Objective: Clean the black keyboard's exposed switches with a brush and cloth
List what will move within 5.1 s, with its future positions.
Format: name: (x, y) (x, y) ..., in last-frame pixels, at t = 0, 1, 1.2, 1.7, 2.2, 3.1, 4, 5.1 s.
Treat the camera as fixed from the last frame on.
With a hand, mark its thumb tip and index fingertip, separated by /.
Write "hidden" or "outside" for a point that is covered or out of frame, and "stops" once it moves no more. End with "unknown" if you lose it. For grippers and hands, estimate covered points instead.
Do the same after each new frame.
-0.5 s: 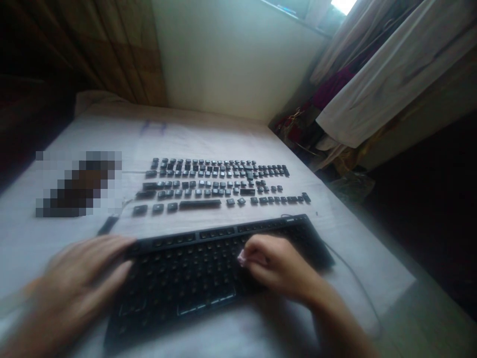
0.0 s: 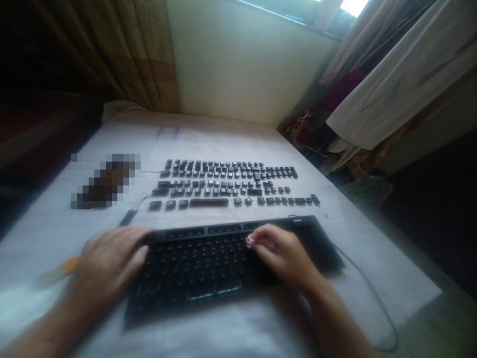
small pink cleaning cloth: (250, 241) (248, 259) (245, 249) (235, 248) (245, 243) (236, 261) (247, 259) (210, 253)
left hand: (140, 252)/(148, 232) (154, 251)/(160, 231) stops
right hand: (253, 243)/(250, 243) (263, 265)/(251, 272) (257, 253)/(248, 259) (242, 252)/(234, 261) (256, 248)/(245, 252) (241, 265)/(239, 279) (251, 263)/(250, 275) (213, 260)/(214, 273)

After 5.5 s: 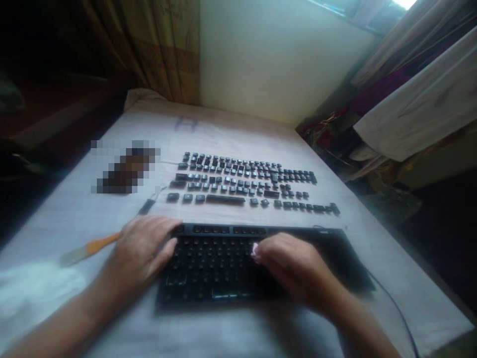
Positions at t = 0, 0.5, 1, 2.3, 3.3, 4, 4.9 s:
small pink cleaning cloth: (255, 252) (244, 264) (232, 271) (246, 270) (243, 269) (193, 273) (175, 277)
black keyboard without keycaps: (261, 265) (272, 269) (272, 269) (258, 261) (256, 260) (257, 260) (253, 262)
left hand: (171, 241)/(179, 223) (226, 278)/(230, 250) (235, 258)/(222, 263) (166, 253)/(171, 231) (165, 252)/(173, 227) stops
right hand: (262, 255)/(258, 264) (254, 266)/(255, 265) (234, 286)/(233, 264) (256, 269)/(248, 277) (254, 266)/(246, 277) (204, 265)/(197, 282) (185, 268)/(179, 282)

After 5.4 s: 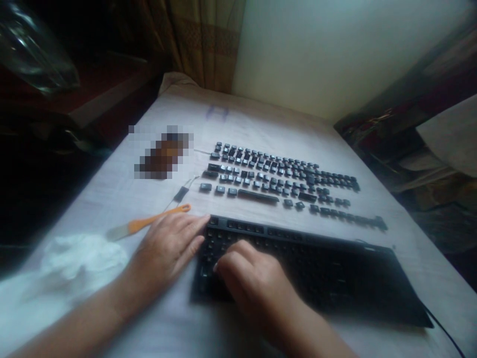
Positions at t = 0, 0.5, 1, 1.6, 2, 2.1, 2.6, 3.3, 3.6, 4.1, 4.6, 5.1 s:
small pink cleaning cloth: (216, 267) (235, 268) (222, 253) (232, 252) (226, 257) (228, 261) (228, 250) (217, 285) (242, 287) (208, 297) (249, 300) (316, 304)
right hand: (227, 262)/(219, 274) (246, 261)/(238, 274) (232, 252)/(224, 260) (244, 246)/(236, 257) (236, 256)/(229, 265) (237, 257)/(231, 268) (237, 252)/(228, 258) (230, 282)/(220, 295) (254, 285)/(247, 301) (218, 294)/(215, 306) (259, 295)/(253, 311) (323, 294)/(319, 306)

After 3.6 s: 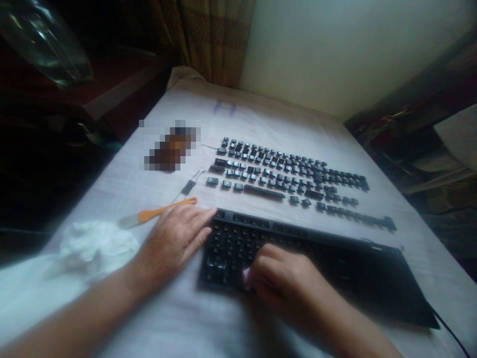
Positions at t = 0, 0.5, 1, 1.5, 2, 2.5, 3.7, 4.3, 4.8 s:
small pink cleaning cloth: (247, 278) (214, 286) (253, 291) (320, 298) (382, 245) (368, 238) (307, 275) (249, 258) (246, 274)
black keyboard without keycaps: (306, 266) (308, 266) (310, 268) (308, 268) (290, 263) (290, 254) (285, 248) (288, 251) (289, 251)
left hand: (209, 231)/(217, 210) (209, 231)/(217, 210) (209, 230)/(216, 211) (210, 230)/(214, 210) (205, 227)/(208, 207) (195, 221)/(196, 202) (195, 223)/(193, 203) (194, 227)/(196, 204) (195, 229)/(199, 205)
right hand: (258, 277)/(251, 292) (223, 283)/(221, 295) (263, 287)/(257, 301) (327, 288)/(323, 300) (387, 247)/(375, 246) (374, 240)/(368, 240) (321, 284)/(308, 283) (260, 260)/(250, 266) (257, 274)/(249, 280)

